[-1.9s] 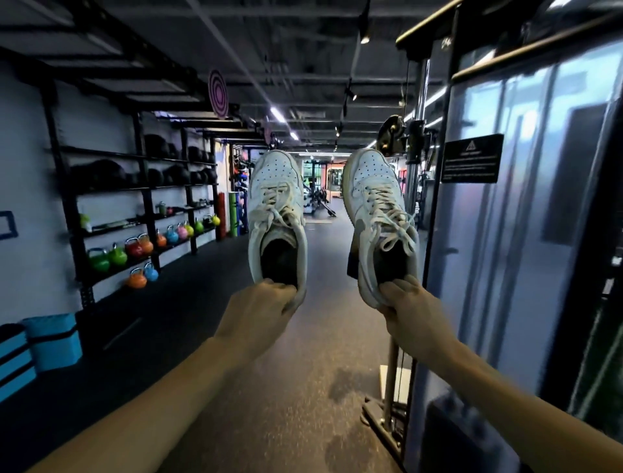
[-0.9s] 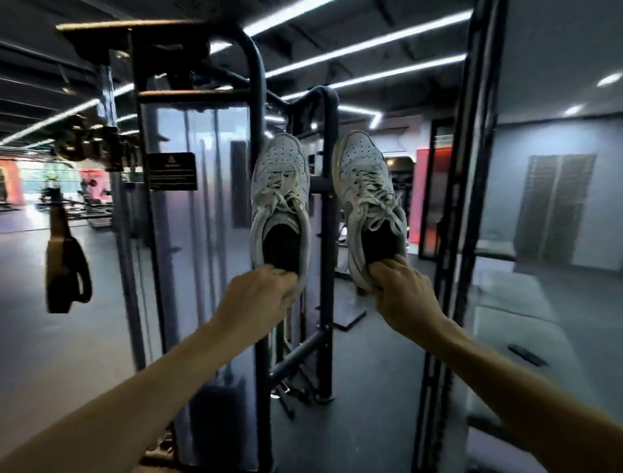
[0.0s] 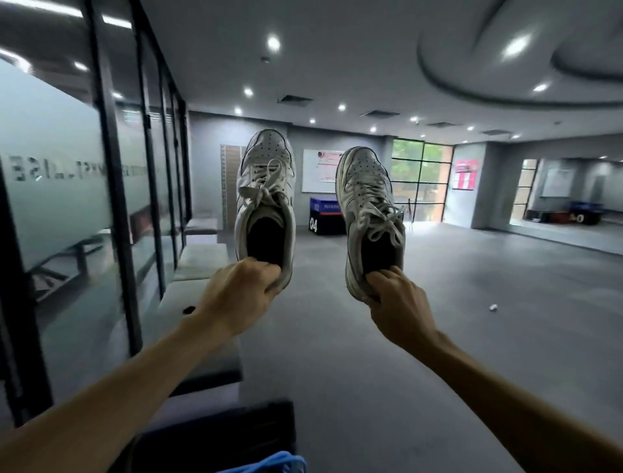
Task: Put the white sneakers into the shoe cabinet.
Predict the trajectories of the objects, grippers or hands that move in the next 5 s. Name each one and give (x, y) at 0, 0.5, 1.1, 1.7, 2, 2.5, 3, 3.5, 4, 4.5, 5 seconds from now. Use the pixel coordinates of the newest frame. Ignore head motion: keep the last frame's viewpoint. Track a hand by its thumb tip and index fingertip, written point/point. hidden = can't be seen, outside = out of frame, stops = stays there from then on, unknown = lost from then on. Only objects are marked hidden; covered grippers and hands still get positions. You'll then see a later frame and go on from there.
white sneaker: (266, 205) (353, 201) (386, 199) (383, 193) (377, 188) (353, 188) (324, 187) (312, 188) (311, 188) (311, 194) (270, 219)
white sneaker: (370, 220) (417, 217) (434, 203) (419, 199) (406, 194) (372, 192) (329, 192) (299, 191) (289, 191) (288, 199) (251, 223)
left hand: (283, 284)/(261, 288) (363, 246)/(356, 246) (390, 230)/(385, 227) (386, 215)/(383, 213) (380, 206)/(377, 206) (355, 204)/(354, 204) (323, 202)/(321, 203) (302, 204)/(304, 204) (300, 205)/(305, 204) (301, 210)/(305, 210) (264, 237)/(265, 237)
right hand: (368, 297)/(373, 298) (419, 262)/(420, 261) (434, 235)/(434, 232) (418, 220)/(419, 218) (407, 212)/(408, 210) (373, 207)/(375, 206) (333, 205)/(336, 205) (304, 205)/(307, 204) (294, 205)/(295, 204) (293, 213)/(295, 211) (258, 236)/(259, 235)

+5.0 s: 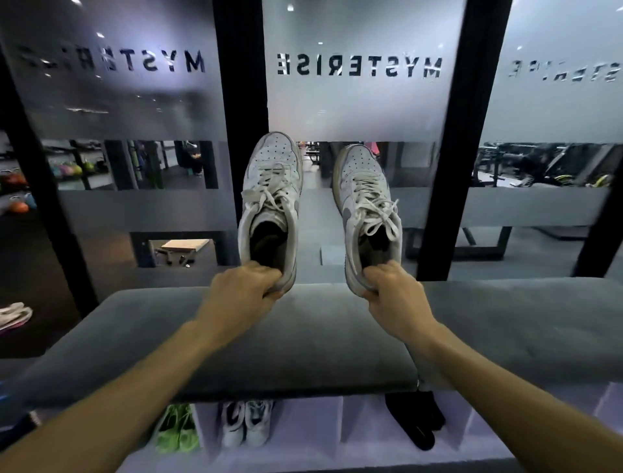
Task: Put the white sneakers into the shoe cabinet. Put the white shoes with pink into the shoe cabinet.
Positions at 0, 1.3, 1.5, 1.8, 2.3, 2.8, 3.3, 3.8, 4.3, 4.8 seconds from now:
white sneaker: (271, 209) outside outside (276, 454) (286, 410) (290, 414) stops
white sneaker: (368, 216) outside outside (317, 452) (314, 408) (312, 414) stops
left hand: (281, 292)/(264, 294) outside outside outside (291, 441)/(285, 440) (295, 437)/(294, 418) (293, 456)/(283, 421) (277, 439)/(262, 393) (208, 328)/(158, 147) unknown
right hand: (377, 294)/(373, 291) outside outside outside (311, 438)/(309, 432) (311, 437)/(311, 425) (300, 459)/(312, 420) (309, 445)/(326, 393) (362, 353)/(441, 153) unknown

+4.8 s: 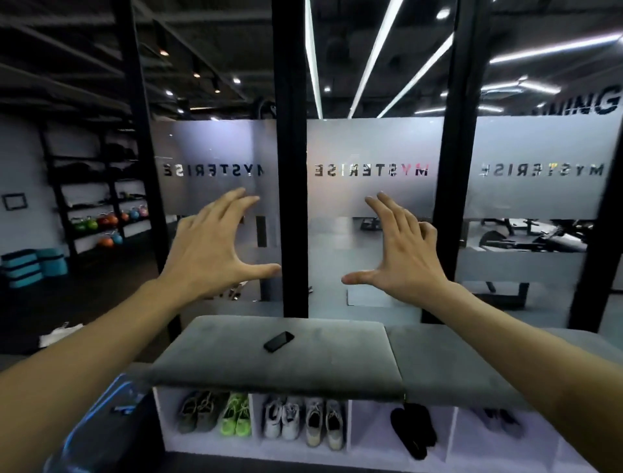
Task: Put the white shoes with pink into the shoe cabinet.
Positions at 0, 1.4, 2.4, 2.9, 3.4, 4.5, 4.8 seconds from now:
left hand: (279, 268)/(256, 194) outside outside outside outside (37, 208)/(38, 197) (55, 207)/(56, 197)
right hand: (342, 278)/(370, 196) outside outside outside outside (67, 212)/(78, 197) (78, 211)/(87, 198)

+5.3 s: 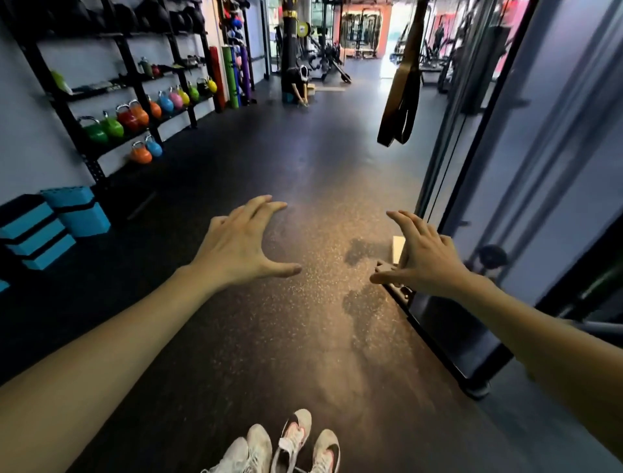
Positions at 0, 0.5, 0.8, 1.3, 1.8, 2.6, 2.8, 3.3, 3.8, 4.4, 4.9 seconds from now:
white shoe with pink trim: (291, 443) (291, 443) (291, 443) (291, 443) (288, 442) (290, 425) (292, 386) (292, 252) (276, 53) outside hidden
white shoe with pink trim: (325, 454) (325, 454) (325, 454) (325, 454) (322, 469) (334, 425) (338, 386) (357, 259) (400, 85) outside hidden
left hand: (303, 267)/(286, 203) (309, 357)/(303, 321) (307, 424)/(303, 390) outside/(289, 463) outside (290, 471)/(290, 467) (292, 432)/(292, 429) (287, 309)/(289, 305) (275, 147)/(271, 136) (246, 60)/(265, 45) unknown
right hand: (365, 278)/(384, 210) (336, 362)/(348, 324) (329, 422)/(340, 388) outside/(316, 457) outside outside/(323, 471) (332, 438)/(329, 435) (349, 321)/(347, 320) (396, 179)/(392, 178) outside/(597, 128) unknown

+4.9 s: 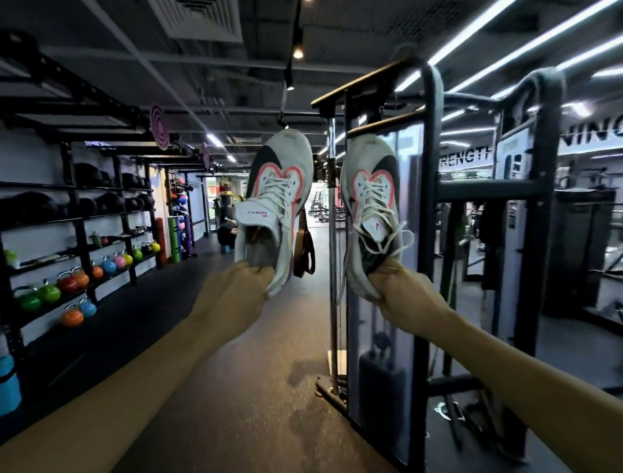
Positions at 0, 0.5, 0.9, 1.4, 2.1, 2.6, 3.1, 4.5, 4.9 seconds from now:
white shoe with pink trim: (274, 209) (403, 218) hidden hidden hidden hidden hidden hidden hidden
white shoe with pink trim: (373, 215) outside hidden hidden hidden hidden hidden hidden hidden
left hand: (260, 296)/(260, 289) (372, 400)/(371, 390) unknown
right hand: (377, 296)/(370, 291) outside unknown

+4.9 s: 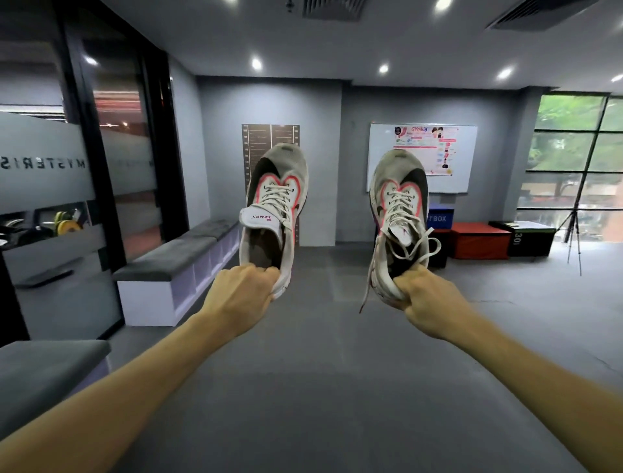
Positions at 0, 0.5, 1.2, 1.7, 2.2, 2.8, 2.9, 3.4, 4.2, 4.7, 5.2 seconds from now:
white shoe with pink trim: (274, 216) (222, 203) (96, 196) (116, 198) (116, 207) (45, 271) (41, 286) (50, 355) (73, 441) (28, 458) outside
white shoe with pink trim: (399, 226) (292, 201) (162, 197) (146, 196) (143, 207) (76, 260) (69, 273) (80, 335) (97, 416) (50, 434) (41, 451)
left hand: (274, 284)/(268, 279) (223, 251)/(221, 247) (112, 238)/(111, 235) (135, 229)/(131, 227) (136, 237)/(132, 235) (68, 297)/(64, 296) (60, 311)/(57, 309) (75, 386)/(77, 379) (97, 449)/(94, 450) (51, 465)/(48, 465) outside
right hand: (400, 296)/(401, 295) (298, 242)/(300, 241) (178, 231)/(181, 230) (164, 226)/(166, 224) (158, 235)/(162, 233) (95, 286)/(97, 284) (88, 296)/(88, 296) (104, 354)/(104, 355) (121, 425)/(121, 424) (73, 444)/(75, 441) (57, 460)/(53, 456)

